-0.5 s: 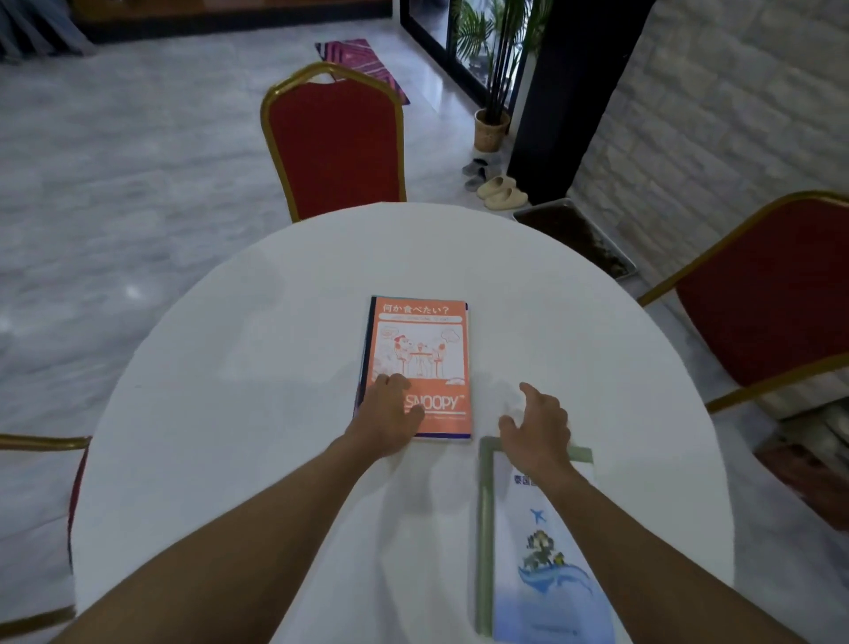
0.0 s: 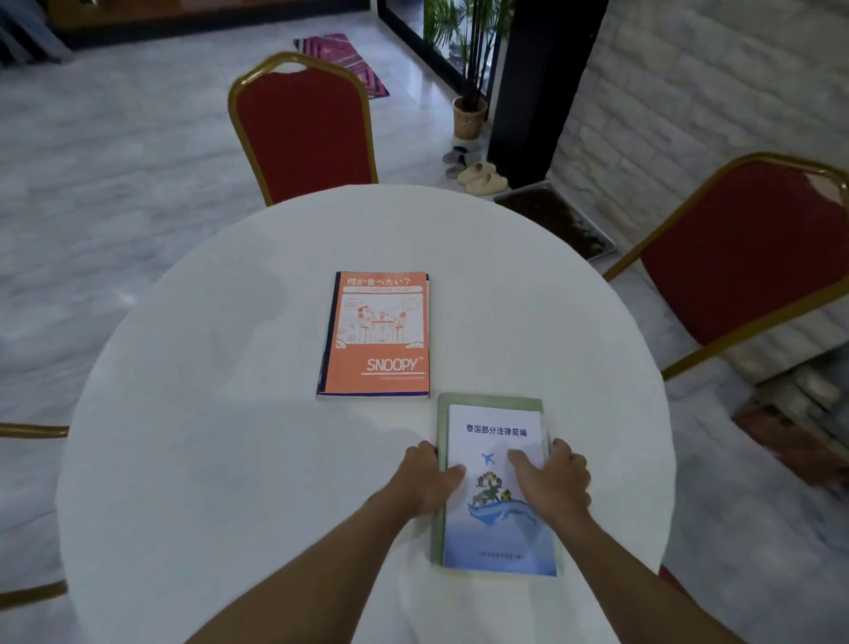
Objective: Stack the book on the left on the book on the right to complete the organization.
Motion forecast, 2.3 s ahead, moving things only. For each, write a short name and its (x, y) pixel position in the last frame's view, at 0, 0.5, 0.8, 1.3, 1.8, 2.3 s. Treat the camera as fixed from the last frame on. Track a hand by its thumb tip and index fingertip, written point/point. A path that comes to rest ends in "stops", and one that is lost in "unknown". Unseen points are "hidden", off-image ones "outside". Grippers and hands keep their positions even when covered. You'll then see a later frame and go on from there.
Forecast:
blue-and-white illustrated booklet with green book: (495, 485) (496, 468) (434, 387) (376, 323) stops
left hand: (463, 465)/(436, 458) (463, 448)/(453, 437) (404, 362)/(399, 363) (348, 305)/(345, 313) (339, 308)/(342, 299) (341, 324)/(335, 312)
right hand: (511, 452)/(550, 449) (513, 448)/(539, 443) (462, 382)/(470, 369) (403, 319)/(406, 312) (398, 321)/(420, 303) (400, 325)/(415, 304)

